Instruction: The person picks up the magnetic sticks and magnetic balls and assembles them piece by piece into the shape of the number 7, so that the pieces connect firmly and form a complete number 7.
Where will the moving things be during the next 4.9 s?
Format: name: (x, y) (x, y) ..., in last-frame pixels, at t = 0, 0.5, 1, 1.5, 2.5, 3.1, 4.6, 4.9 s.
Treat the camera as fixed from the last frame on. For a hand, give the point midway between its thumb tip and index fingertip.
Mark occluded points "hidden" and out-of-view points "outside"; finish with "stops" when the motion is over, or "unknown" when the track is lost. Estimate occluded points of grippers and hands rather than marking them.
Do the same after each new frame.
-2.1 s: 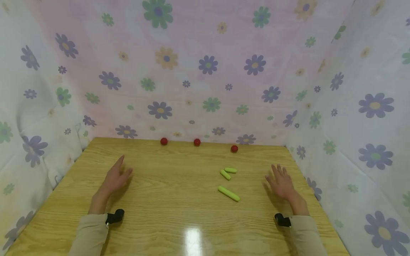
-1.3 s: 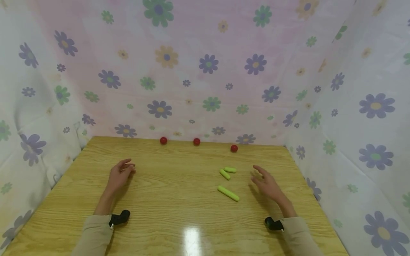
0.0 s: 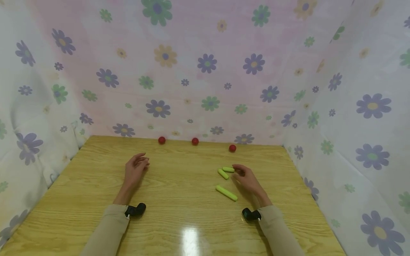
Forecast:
red magnetic ball: (162, 140) (162, 140) (162, 140) (162, 140) (161, 148) (161, 149) (169, 153) (172, 155)
short yellow-green magnetic stick: (228, 169) (228, 169) (228, 169) (230, 168) (236, 165) (233, 165) (223, 162) (219, 163)
left hand: (149, 157) (156, 149) (162, 142) (166, 140) (166, 148) (165, 149) (173, 154) (176, 156)
right hand: (237, 171) (236, 169) (235, 170) (236, 168) (242, 167) (240, 167) (230, 163) (226, 164)

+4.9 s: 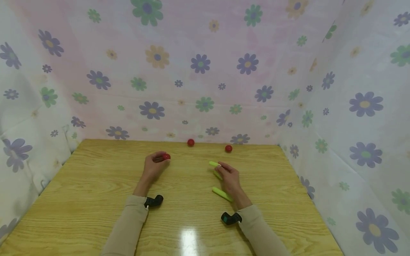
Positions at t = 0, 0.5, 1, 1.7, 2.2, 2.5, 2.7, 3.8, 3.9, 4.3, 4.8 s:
red magnetic ball: (167, 157) (173, 158) (176, 159) (180, 161) (182, 161) stops
short yellow-green magnetic stick: (215, 164) (210, 164) (204, 163) (198, 163) (196, 163) stops
left hand: (171, 157) (178, 158) (181, 159) (185, 161) (187, 161) stops
right hand: (222, 165) (217, 164) (211, 163) (205, 163) (203, 163) stops

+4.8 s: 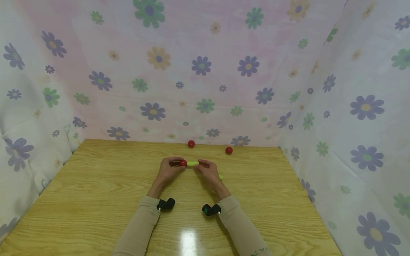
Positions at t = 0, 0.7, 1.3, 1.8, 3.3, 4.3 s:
right hand: (201, 164) (202, 164) (206, 164) (215, 165) (233, 165) (237, 160)

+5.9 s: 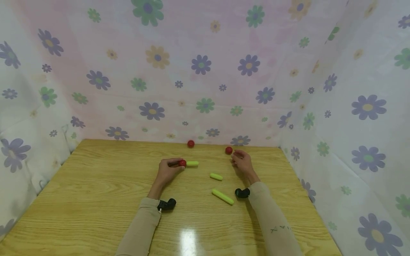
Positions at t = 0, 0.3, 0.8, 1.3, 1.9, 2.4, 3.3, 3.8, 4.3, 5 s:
red magnetic ball: (229, 151) (229, 151) (229, 151) (229, 151) (228, 152) (227, 153) (222, 151) (216, 156) (208, 163) (208, 165)
right hand: (237, 153) (237, 151) (234, 150) (232, 150) (231, 152) (231, 154) (225, 151) (218, 155) (212, 162) (211, 166)

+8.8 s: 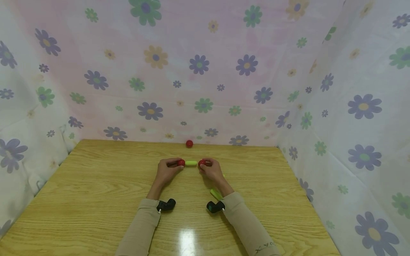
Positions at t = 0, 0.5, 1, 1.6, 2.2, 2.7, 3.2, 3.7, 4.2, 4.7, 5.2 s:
right hand: (205, 163) (204, 163) (205, 163) (205, 163) (208, 162) (209, 167) (215, 175) (221, 189) (221, 195) stops

